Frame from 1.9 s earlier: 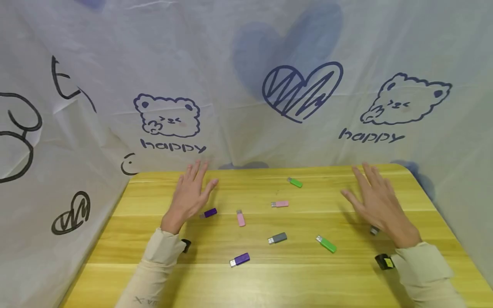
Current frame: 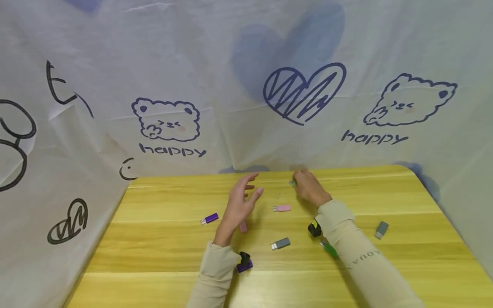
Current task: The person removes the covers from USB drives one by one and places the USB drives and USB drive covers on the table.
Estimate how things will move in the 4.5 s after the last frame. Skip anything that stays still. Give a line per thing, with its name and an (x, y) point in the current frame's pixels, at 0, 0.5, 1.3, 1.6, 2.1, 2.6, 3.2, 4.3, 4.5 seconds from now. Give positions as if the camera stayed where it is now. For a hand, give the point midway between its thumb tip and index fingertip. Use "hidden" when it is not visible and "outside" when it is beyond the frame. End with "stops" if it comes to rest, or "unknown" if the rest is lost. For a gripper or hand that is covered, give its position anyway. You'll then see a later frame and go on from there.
green USB drive: (293, 184) (297, 184) (288, 188) (282, 190) (279, 192) (277, 193) (282, 193) (285, 184) (283, 186)
clear USB drive cover: hidden hidden (285, 182) (278, 184) (274, 186) (272, 187) (256, 182) (259, 188) (259, 189)
left hand: (258, 180) (263, 181) (269, 182) (272, 183) (271, 184) (269, 185) (252, 178) (255, 183) (254, 184)
right hand: (289, 182) (291, 182) (284, 184) (280, 186) (277, 190) (275, 191) (281, 192) (282, 179) (280, 180)

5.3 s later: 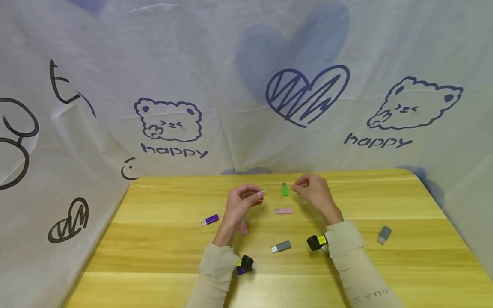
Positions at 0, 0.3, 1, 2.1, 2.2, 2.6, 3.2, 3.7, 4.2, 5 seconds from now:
pink USB drive: (285, 210) (285, 210) (285, 210) (285, 210) (285, 210) (285, 210) (285, 210) (285, 210) (282, 211) (296, 197)
clear USB drive cover: (263, 194) (263, 194) (277, 187) (276, 192) stops
clear USB drive cover: (277, 211) (277, 211) (277, 211) (277, 211) (277, 211) (277, 211) (277, 211) (277, 211) (277, 212) (287, 197)
left hand: (260, 189) (261, 190) (273, 183) (267, 179) (265, 178) (253, 178) (253, 179) (251, 180) (249, 179) (256, 181)
right hand: (290, 184) (308, 188) (347, 183) (354, 184) (353, 184) (339, 186) (303, 189) (279, 203) (276, 207) (286, 194)

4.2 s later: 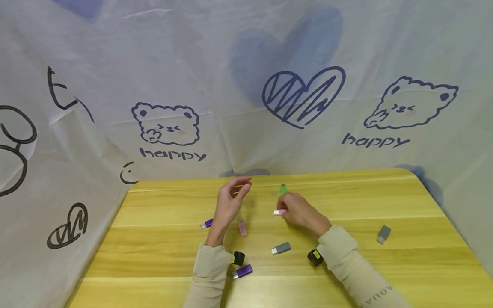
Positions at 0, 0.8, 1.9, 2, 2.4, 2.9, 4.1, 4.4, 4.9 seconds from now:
pink USB drive: (281, 212) (294, 198) (285, 198) (285, 198) (285, 199) (286, 200) (308, 184) (308, 184) (305, 189)
clear USB drive cover: (276, 213) (285, 198) (277, 197) (277, 198) (277, 198) (279, 199) (258, 193) stops
left hand: (248, 181) (254, 182) (275, 194) (275, 194) (275, 195) (277, 195) (256, 189) stops
right hand: (275, 209) (285, 195) (280, 195) (279, 195) (279, 196) (281, 197) (302, 183) stops

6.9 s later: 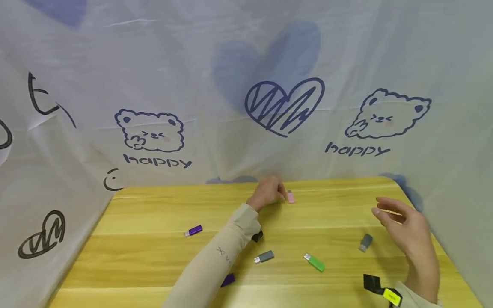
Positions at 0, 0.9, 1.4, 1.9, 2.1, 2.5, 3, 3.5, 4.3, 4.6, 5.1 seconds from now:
gray USB drive: (366, 242) (366, 242) (366, 242) (366, 242) (366, 242) (365, 243) (366, 236) (346, 200) (277, 202) (274, 203) (271, 207)
clear USB drive cover: (363, 249) (363, 249) (363, 249) (363, 249) (363, 249) (364, 247) (365, 245) (341, 208) (269, 204) (266, 205) (265, 206)
left hand: (280, 194) (277, 185) (253, 193) (243, 192) (241, 192) (241, 192) (243, 192) (247, 192) (265, 200) stops
right hand: (365, 201) (364, 203) (357, 205) (361, 223) (359, 226) (357, 230) (356, 227) (337, 193) (279, 198) (274, 200) (270, 203)

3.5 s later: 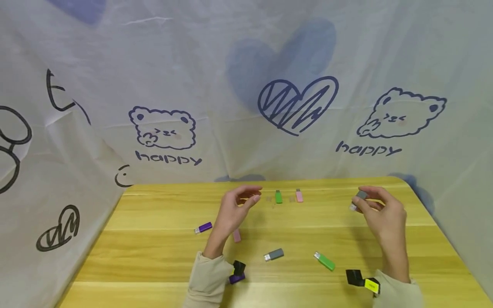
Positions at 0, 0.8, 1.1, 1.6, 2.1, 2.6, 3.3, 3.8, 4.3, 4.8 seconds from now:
gray USB drive: (359, 199) (290, 201) (287, 201) (284, 205) (282, 207) (280, 209) (284, 208) (287, 205) (270, 192) (259, 193)
clear USB drive cover: (354, 207) (281, 202) (279, 203) (278, 204) (275, 206) (273, 207) (253, 198) (239, 191) (234, 192) (223, 184)
left hand: (258, 190) (276, 199) (276, 200) (275, 200) (274, 201) (271, 203) unknown
right hand: (349, 192) (291, 196) (286, 198) (281, 201) (280, 204) (277, 206) (283, 208) (284, 202) (267, 187) (256, 189)

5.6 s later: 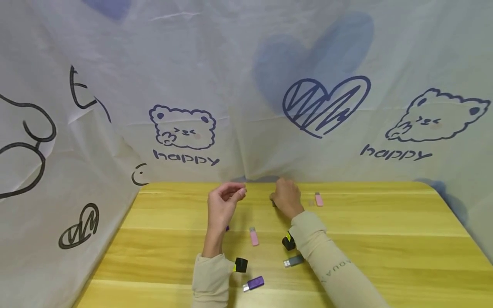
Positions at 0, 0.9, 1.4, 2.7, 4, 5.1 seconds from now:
gray USB drive: (294, 261) (294, 261) (294, 261) (294, 261) (291, 262) (297, 228)
clear USB drive cover: (245, 190) (260, 204) (267, 201) stops
left hand: (244, 187) (257, 201) (265, 197) (250, 197) (252, 204) (266, 207)
right hand: (272, 194) (317, 202) (347, 202) (322, 211) (291, 256) (291, 224)

